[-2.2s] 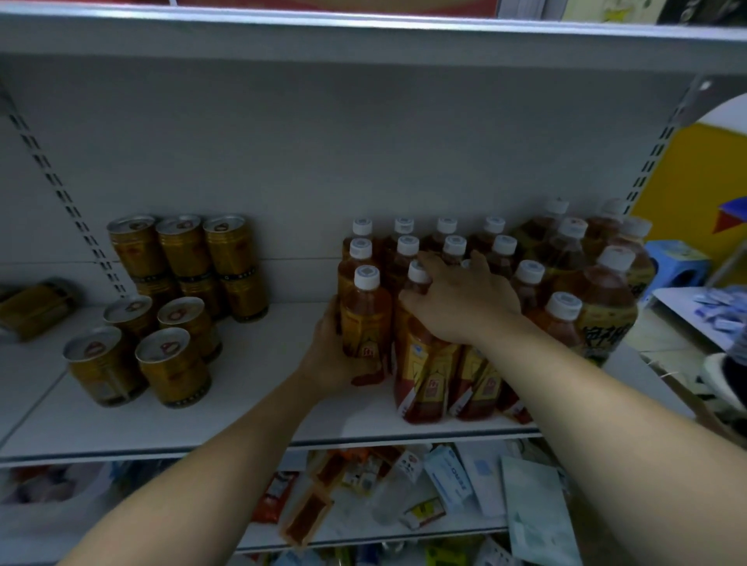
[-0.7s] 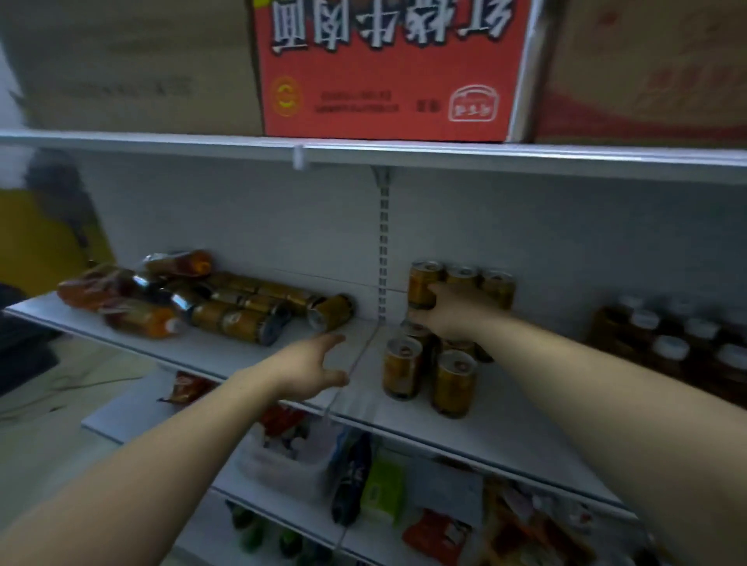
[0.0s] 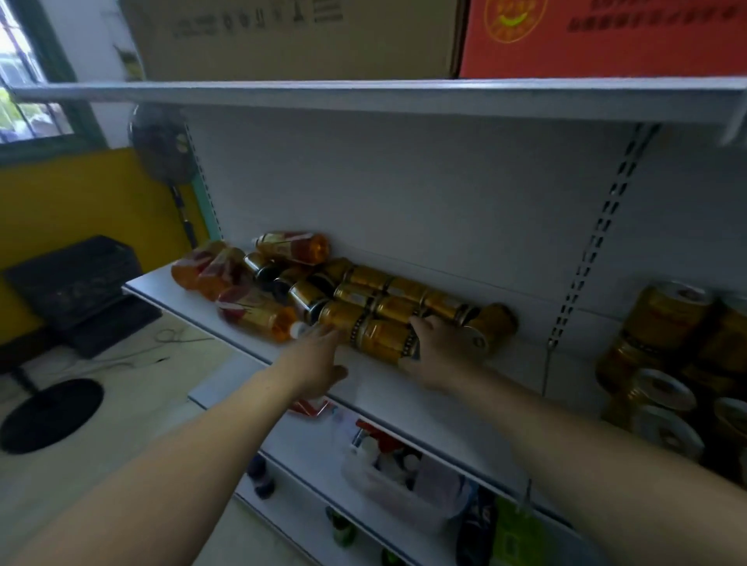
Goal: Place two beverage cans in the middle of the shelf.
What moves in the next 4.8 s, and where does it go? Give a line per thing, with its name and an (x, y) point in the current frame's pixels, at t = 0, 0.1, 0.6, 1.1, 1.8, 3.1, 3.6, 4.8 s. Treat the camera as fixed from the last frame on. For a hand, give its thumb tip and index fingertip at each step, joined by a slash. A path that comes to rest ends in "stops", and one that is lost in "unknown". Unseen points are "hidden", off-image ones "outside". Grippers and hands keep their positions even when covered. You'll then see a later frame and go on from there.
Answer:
gold beverage can: (342, 319) (342, 319) (363, 345) (417, 373) outside (692, 521) (683, 513) (673, 498)
gold beverage can: (388, 340) (388, 340) (422, 359) (519, 411) outside outside outside outside
left hand: (347, 366)/(346, 320) (337, 348)/(348, 302) (362, 363)/(380, 316) (414, 389)/(418, 330) outside outside/(668, 419) outside/(673, 419) (488, 420)/(461, 360)
right hand: (396, 354)/(411, 312) (387, 354)/(402, 309) (403, 374)/(430, 341) (493, 406)/(524, 394) outside (733, 450)/(740, 414) outside (575, 347)/(588, 309)

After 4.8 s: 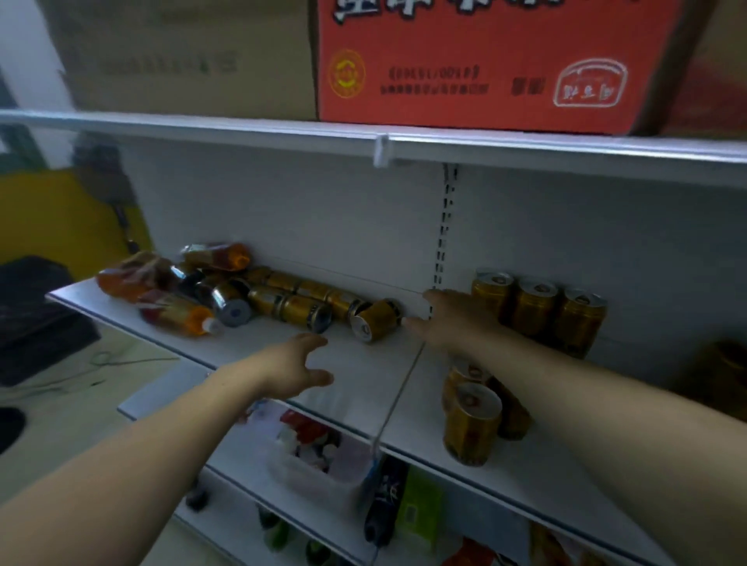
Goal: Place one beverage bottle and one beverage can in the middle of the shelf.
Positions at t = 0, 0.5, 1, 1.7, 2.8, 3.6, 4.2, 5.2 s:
iced tea bottle with white cap: (177, 313) (177, 313) (199, 324) (213, 306) (410, 390) (487, 405) outside outside
gold beverage can: (224, 300) (224, 300) (222, 296) (249, 309) (528, 475) (524, 439) stops
left hand: (336, 373)/(328, 333) (156, 347)/(159, 317) (167, 330)/(190, 288) (185, 319)/(204, 293) (421, 413)/(424, 373) (518, 434)/(490, 377) outside outside
right hand: (400, 315)/(423, 291) (225, 306)/(259, 287) (208, 296)/(239, 287) (238, 305)/(262, 291) (498, 468)/(563, 438) (563, 438)/(580, 400) outside outside

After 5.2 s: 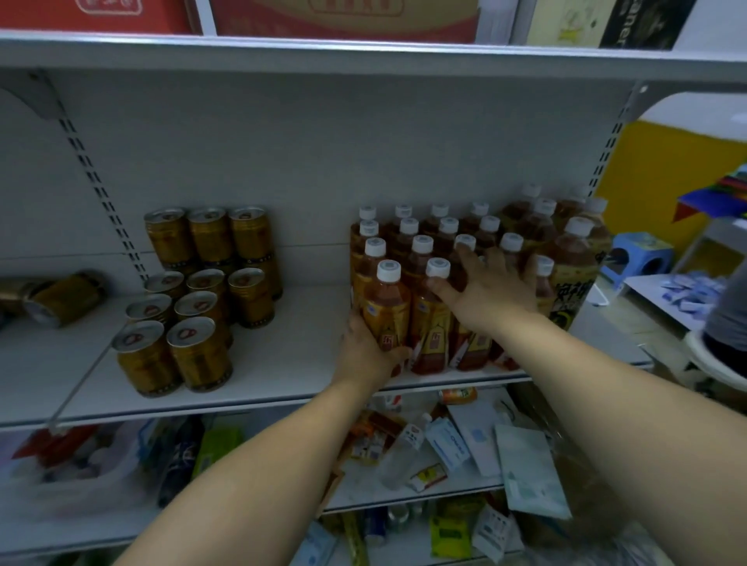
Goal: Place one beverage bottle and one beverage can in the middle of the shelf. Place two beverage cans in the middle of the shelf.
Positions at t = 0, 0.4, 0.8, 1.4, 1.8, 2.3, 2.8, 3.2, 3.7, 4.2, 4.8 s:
iced tea bottle with white cap: (386, 315) (359, 312) stops
gold beverage can: outside outside outside outside outside outside outside (95, 286) (136, 295) (142, 261) (154, 255)
gold beverage can: (67, 299) (67, 299) (67, 299) (67, 299) (53, 306) outside outside (203, 294) (217, 315) (195, 319) (195, 319)
left hand: (412, 349)/(360, 306) (295, 320)/(281, 280) outside outside outside outside outside (109, 298)/(83, 251) (147, 311)/(124, 255) (155, 271)/(133, 234) (158, 270)/(121, 232)
right hand: (428, 277)/(461, 243) (332, 256)/(368, 225) (62, 269)/(121, 252) (31, 314)/(51, 276) (53, 323)/(64, 287) outside/(2, 309) (1, 278)/(60, 255) (207, 285)/(259, 260) (231, 318)/(238, 304) (184, 291)/(242, 268) (189, 294)/(245, 266)

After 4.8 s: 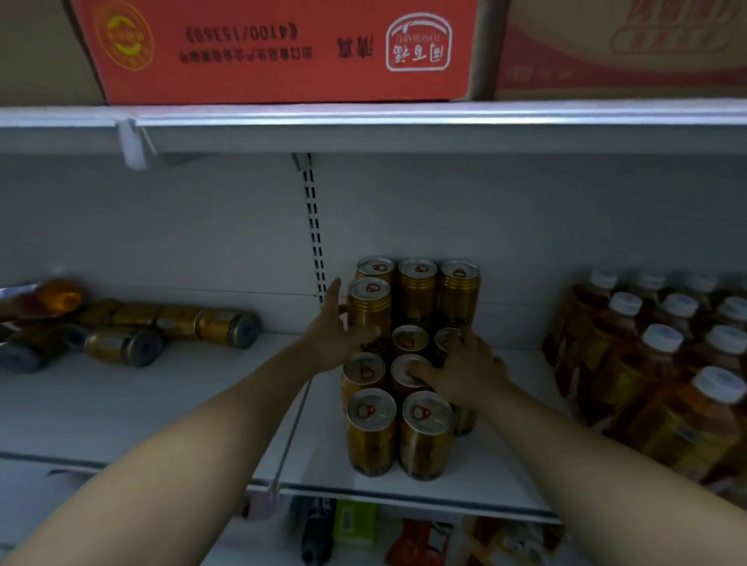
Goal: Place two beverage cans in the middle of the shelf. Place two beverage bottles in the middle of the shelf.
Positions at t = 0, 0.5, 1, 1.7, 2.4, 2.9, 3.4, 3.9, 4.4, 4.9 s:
iced tea bottle with white cap: outside outside outside outside outside outside (306, 551) (533, 470) (541, 408) (538, 373)
iced tea bottle with white cap: (40, 300) (40, 300) (40, 300) (22, 302) outside (10, 365) outside outside (654, 487) (640, 482)
left hand: (382, 331)/(337, 282) (216, 398)/(215, 346) outside outside outside outside outside/(293, 513) (581, 540)/(530, 435) (573, 457)/(537, 388) (578, 418)/(533, 358)
right hand: (405, 359)/(446, 326) (272, 324)/(314, 288) outside/(30, 315) (4, 321)/(12, 277) outside outside outside outside (617, 484)/(674, 453) (608, 498)/(669, 435)

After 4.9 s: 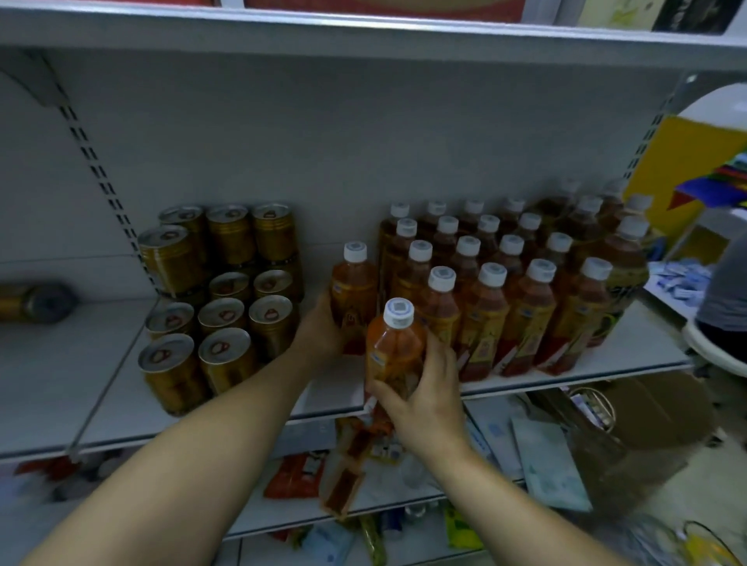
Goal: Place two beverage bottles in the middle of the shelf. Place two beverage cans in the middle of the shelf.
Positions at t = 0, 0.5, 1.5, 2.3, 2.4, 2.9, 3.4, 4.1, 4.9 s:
iced tea bottle with white cap: (354, 299) (354, 232) stops
iced tea bottle with white cap: (394, 364) (391, 353) (370, 312) (361, 276) (360, 275) (364, 268) stops
left hand: (372, 328)/(343, 285) (343, 306)/(326, 283) (389, 353)/(350, 287) (380, 313)/(355, 276) (374, 309)/(343, 277) (331, 331)/(318, 280) outside outside outside
right hand: (368, 381)/(419, 325) (367, 374)/(416, 320) (415, 268)/(431, 234) (415, 266)/(431, 229) (416, 268)/(431, 230) (372, 251)/(393, 232) outside outside outside

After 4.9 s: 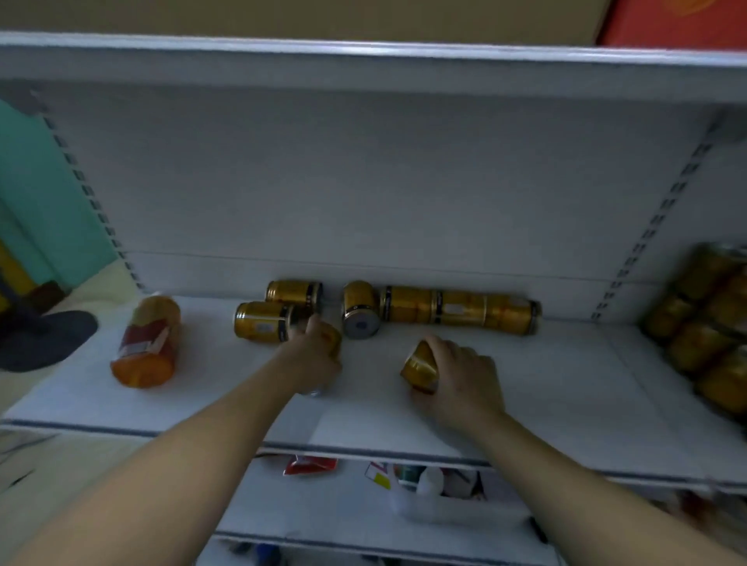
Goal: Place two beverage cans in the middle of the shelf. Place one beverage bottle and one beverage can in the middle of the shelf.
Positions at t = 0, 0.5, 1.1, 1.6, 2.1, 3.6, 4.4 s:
gold beverage can: (319, 350) (478, 363) outside outside outside outside hidden
gold beverage can: (427, 368) (609, 393) outside outside outside outside hidden
left hand: (333, 361)/(326, 324) (500, 374)/(470, 318) outside outside outside (674, 423)/(604, 361) (278, 412)/(235, 369)
right hand: (405, 384)/(421, 332) (575, 376)/(638, 344) outside outside outside (668, 319)/(626, 262) (282, 317)/(291, 281)

